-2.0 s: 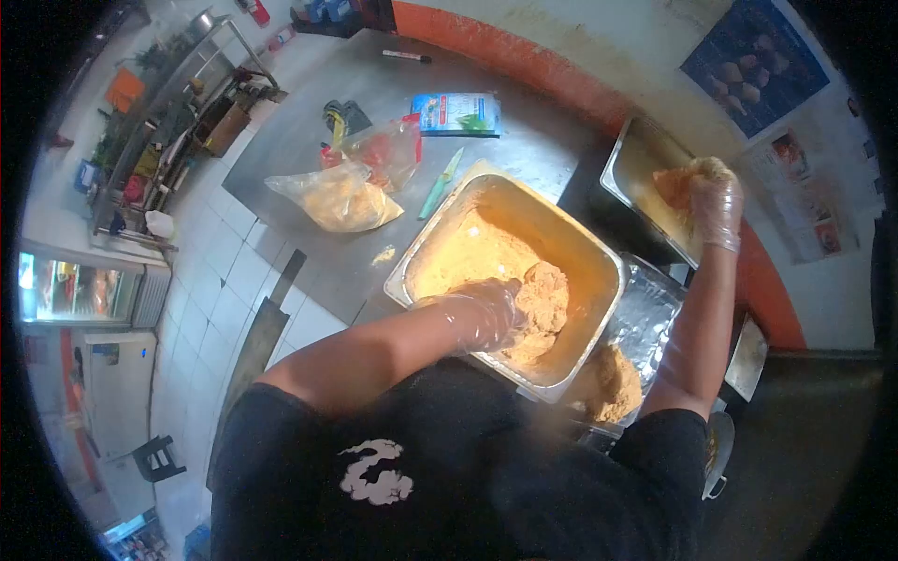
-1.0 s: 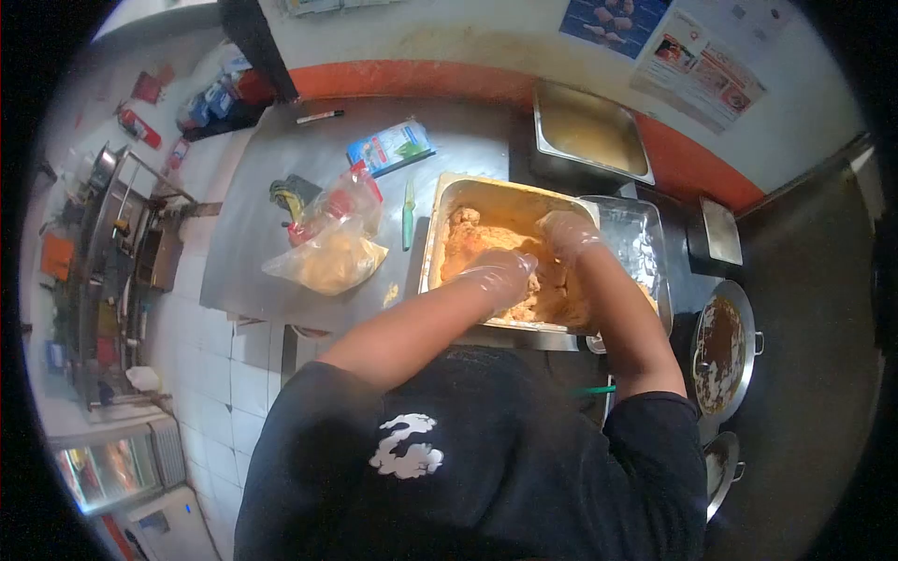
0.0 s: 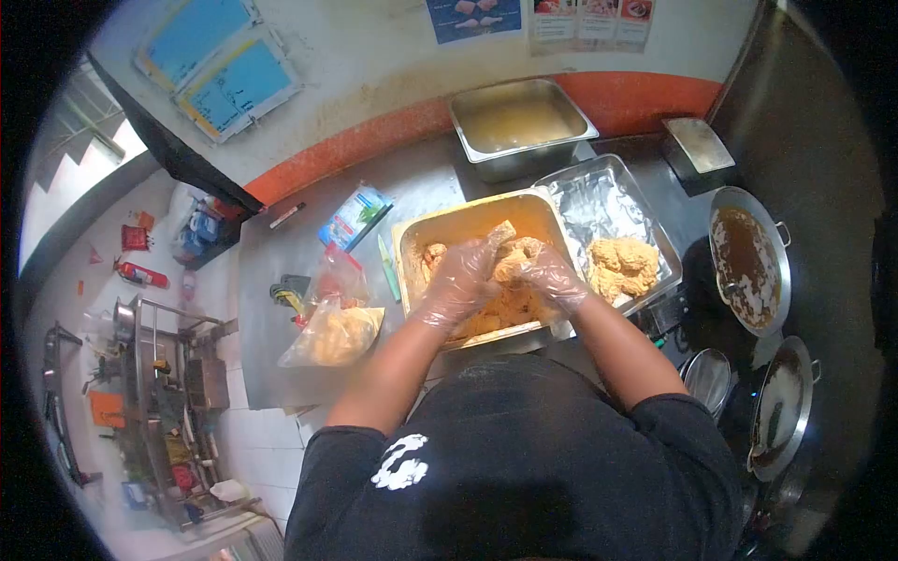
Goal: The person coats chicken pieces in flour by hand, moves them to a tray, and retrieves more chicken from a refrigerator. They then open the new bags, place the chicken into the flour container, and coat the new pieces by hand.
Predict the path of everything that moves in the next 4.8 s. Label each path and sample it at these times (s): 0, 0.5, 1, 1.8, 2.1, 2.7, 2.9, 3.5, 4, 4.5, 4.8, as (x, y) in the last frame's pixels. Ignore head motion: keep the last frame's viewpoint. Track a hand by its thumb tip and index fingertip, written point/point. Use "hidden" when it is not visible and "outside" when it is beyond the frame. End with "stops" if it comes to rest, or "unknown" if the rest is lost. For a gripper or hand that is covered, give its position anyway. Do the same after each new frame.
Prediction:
floured chicken piece: (511, 258) (533, 246) (542, 133) (536, 119) (498, 186) (473, 260) stops
floured chicken piece: hidden hidden hidden hidden hidden hidden hidden (502, 286) (524, 293) (532, 227) (515, 116)
left hand: (498, 282)/(504, 234) (460, 310)/(445, 261) (462, 305)/(446, 266) (463, 310)/(450, 282) (470, 326)/(457, 310) (453, 309)/(457, 306) (455, 298)/(456, 294) (481, 297)/(483, 284) (458, 297)/(453, 270) (455, 314)/(451, 284) (456, 317)/(451, 284)
right hand: (505, 266)/(499, 255) (545, 237)/(533, 228) (541, 119)/(542, 114) (537, 107)/(538, 106) (510, 173)/(508, 166) (491, 269)/(492, 265) (506, 258)/(503, 254) (523, 288)/(514, 272) (518, 283)/(516, 276) (534, 226)/(532, 220) (535, 99)/(528, 98)

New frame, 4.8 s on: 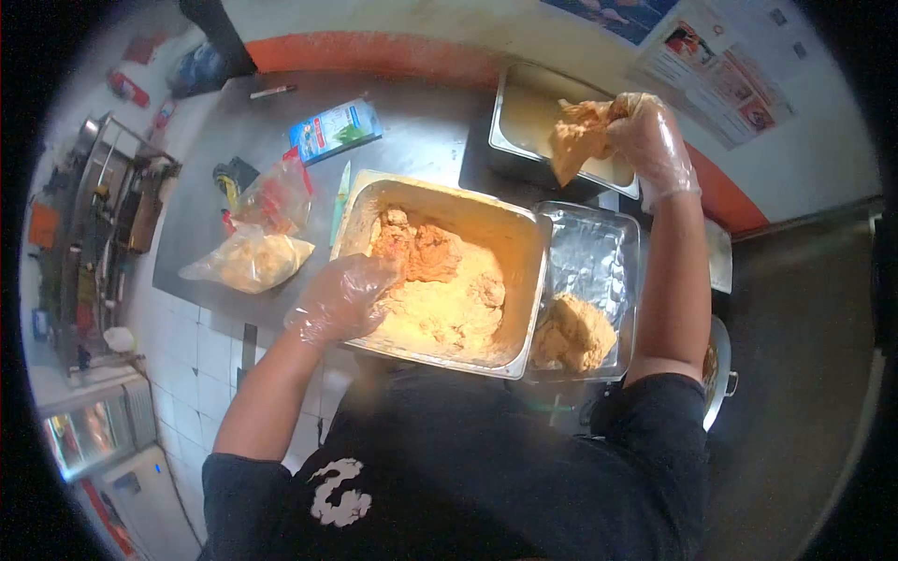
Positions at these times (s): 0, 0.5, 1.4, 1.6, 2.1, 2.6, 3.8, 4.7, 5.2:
floured chicken piece: (578, 137) (585, 146) (541, 153) (431, 242) (429, 263) stops
floured chicken piece: hidden hidden hidden hidden hidden hidden (406, 307) (382, 304) (474, 323)
left hand: (380, 312)/(391, 275) (379, 305)/(388, 273) (383, 298)/(387, 264) (399, 330)/(411, 303) (470, 333)/(467, 318) (482, 348)/(486, 327) (406, 261)/(413, 245) (397, 252)/(407, 237) (396, 274)/(397, 238)
right hand: (613, 134)/(605, 126) (584, 129)/(589, 131) (566, 125)/(573, 130) (453, 214)/(456, 208) (489, 275)/(490, 272) (502, 264)/(502, 254) (445, 287)/(453, 283) (468, 274)/(465, 262) (489, 289)/(499, 281)

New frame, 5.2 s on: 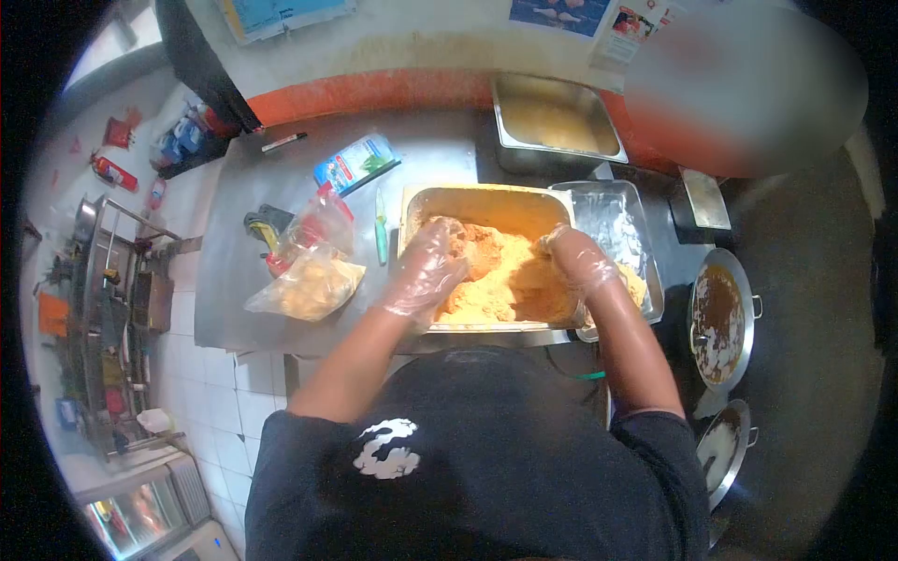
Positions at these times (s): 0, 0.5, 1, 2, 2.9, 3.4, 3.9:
floured chicken piece: (544, 269) (582, 126) (566, 134) (545, 163) (470, 284) stops
left hand: (462, 258)/(455, 229) (455, 279)/(452, 257) (456, 289)/(447, 263) (459, 282)/(458, 261) (515, 319)/(512, 316) (500, 285)/(501, 279) (465, 237)/(478, 214)
right hand: (537, 258)/(542, 250) (581, 98)/(574, 112) (561, 118)/(560, 125) (543, 159)/(533, 141) (526, 266)/(528, 264) (527, 259)/(525, 255) (535, 262)/(533, 252)

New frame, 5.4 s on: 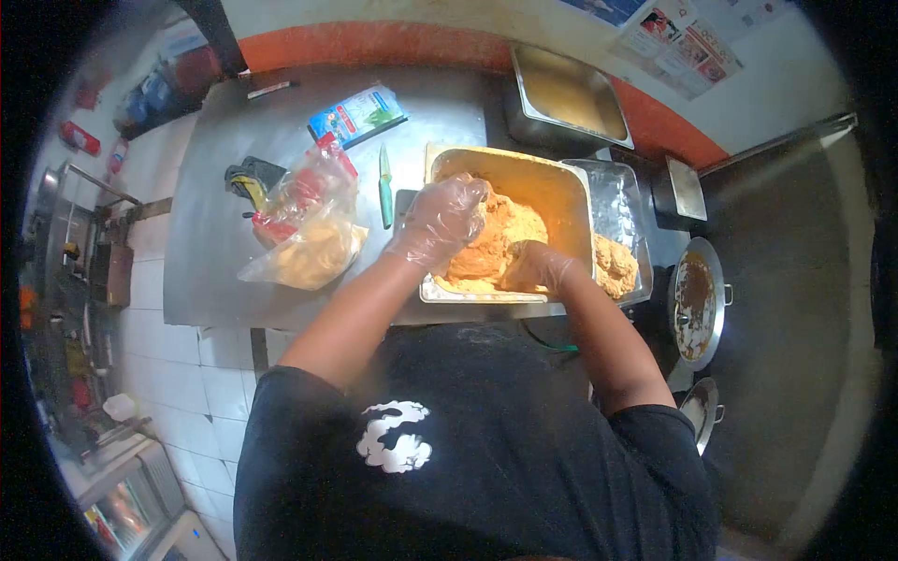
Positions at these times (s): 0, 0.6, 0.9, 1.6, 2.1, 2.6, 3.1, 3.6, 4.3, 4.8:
floured chicken piece: hidden (534, 229) (528, 224) (507, 215) (511, 207) (524, 206) (567, 156) (562, 111) (569, 100) (593, 117)
left hand: (476, 217)/(481, 193) (473, 215)/(476, 200) (474, 211)/(482, 192) (504, 198)/(505, 192) (495, 215)/(499, 188) (466, 224)/(478, 194) (471, 227)/(481, 197) (468, 231)/(471, 203) (472, 225)/(482, 195) (303, 268)/(286, 219)
right hand: (496, 278)/(504, 272) (532, 204)/(535, 192) (527, 245)/(536, 240) (497, 235)/(509, 209) (537, 215)/(532, 201) (565, 224)/(563, 215) (641, 137)/(632, 128) (584, 94)/(584, 86) (601, 73)/(599, 81) (638, 95)/(633, 90)

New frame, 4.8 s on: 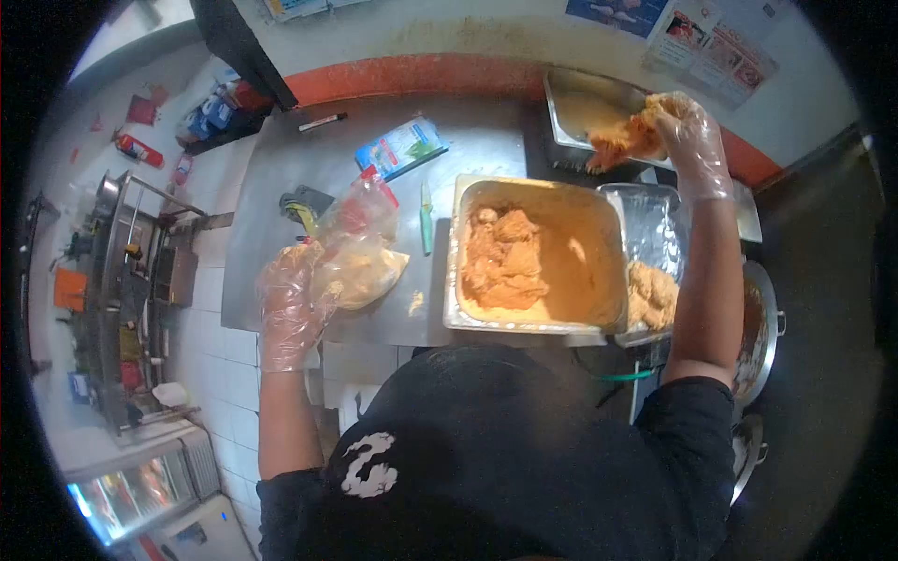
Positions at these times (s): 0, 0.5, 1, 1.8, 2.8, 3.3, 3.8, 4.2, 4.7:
floured chicken piece: (626, 139) (532, 274) (564, 284) (564, 284) hidden hidden hidden hidden hidden
clear plastic bag of flour: (354, 273) (349, 271) (380, 272) (416, 255) (522, 275) (445, 232) (367, 243) (345, 265) (345, 265)
left hand: (335, 291)/(320, 249) (318, 267)/(321, 257) (477, 189)/(454, 178) (488, 182)/(479, 172) (594, 226)/(594, 214) (482, 149)/(480, 140) (298, 206)/(299, 191) (293, 257)/(262, 228) (532, 258)/(482, 222)
right hand: (652, 112)/(648, 107) (494, 267)/(518, 221) (427, 280)/(419, 242) (514, 282)/(451, 243) (596, 322)/(557, 272) (496, 256)/(463, 231) (360, 296)/(384, 240) (491, 234)/(493, 234) (553, 251)/(551, 236)

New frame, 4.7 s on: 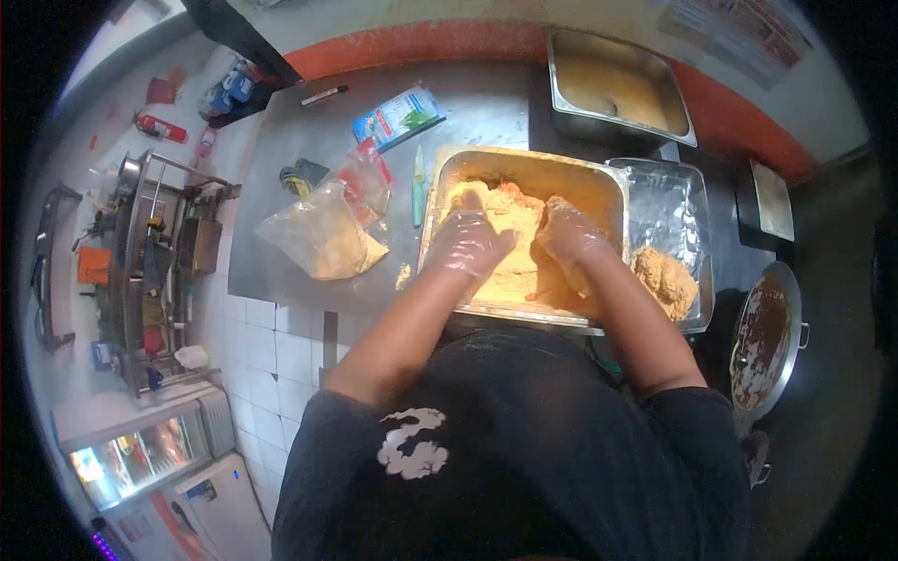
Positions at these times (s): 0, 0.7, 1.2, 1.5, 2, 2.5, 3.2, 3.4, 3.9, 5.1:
left hand: (517, 236)/(467, 196) (509, 280)/(479, 216) (508, 257)/(488, 218) (520, 239)/(478, 187) (515, 248)/(477, 203) (516, 257)/(518, 202) (500, 239)/(481, 184) (513, 285)/(491, 221) (500, 253)/(458, 211) (508, 269)/(474, 214)
right hand: (547, 229)/(547, 212) (542, 291)/(567, 232) (521, 269)/(530, 232) (524, 254)/(549, 193) (531, 279)/(560, 261) (526, 258)/(542, 227) (541, 273)/(560, 243) (528, 296)/(545, 264) (561, 260)/(597, 210) (516, 296)/(522, 287)

